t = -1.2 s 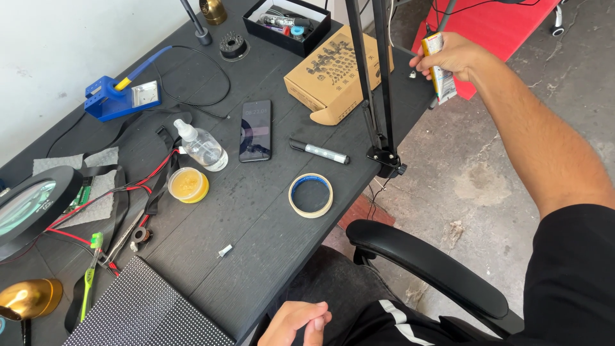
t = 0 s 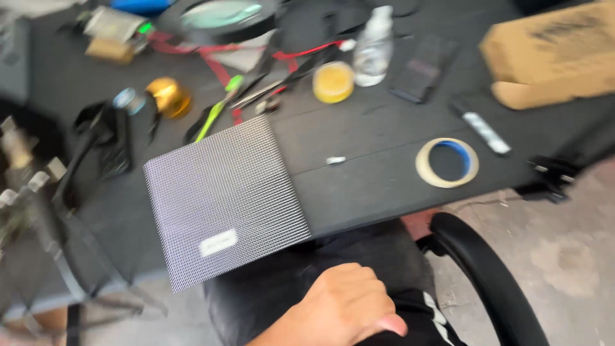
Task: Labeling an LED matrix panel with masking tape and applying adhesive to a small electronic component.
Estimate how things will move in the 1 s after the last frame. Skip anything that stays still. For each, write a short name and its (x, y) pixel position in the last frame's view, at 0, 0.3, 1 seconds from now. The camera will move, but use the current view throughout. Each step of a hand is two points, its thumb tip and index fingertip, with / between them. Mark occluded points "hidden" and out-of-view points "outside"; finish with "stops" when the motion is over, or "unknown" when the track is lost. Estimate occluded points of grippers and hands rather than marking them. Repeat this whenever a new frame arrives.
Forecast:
yellow and silver adhesive tube: (496, 230) (398, 280) (197, 296)
left hand: (405, 328)/(383, 316) (329, 279)/(314, 289) (206, 324)/(187, 306)

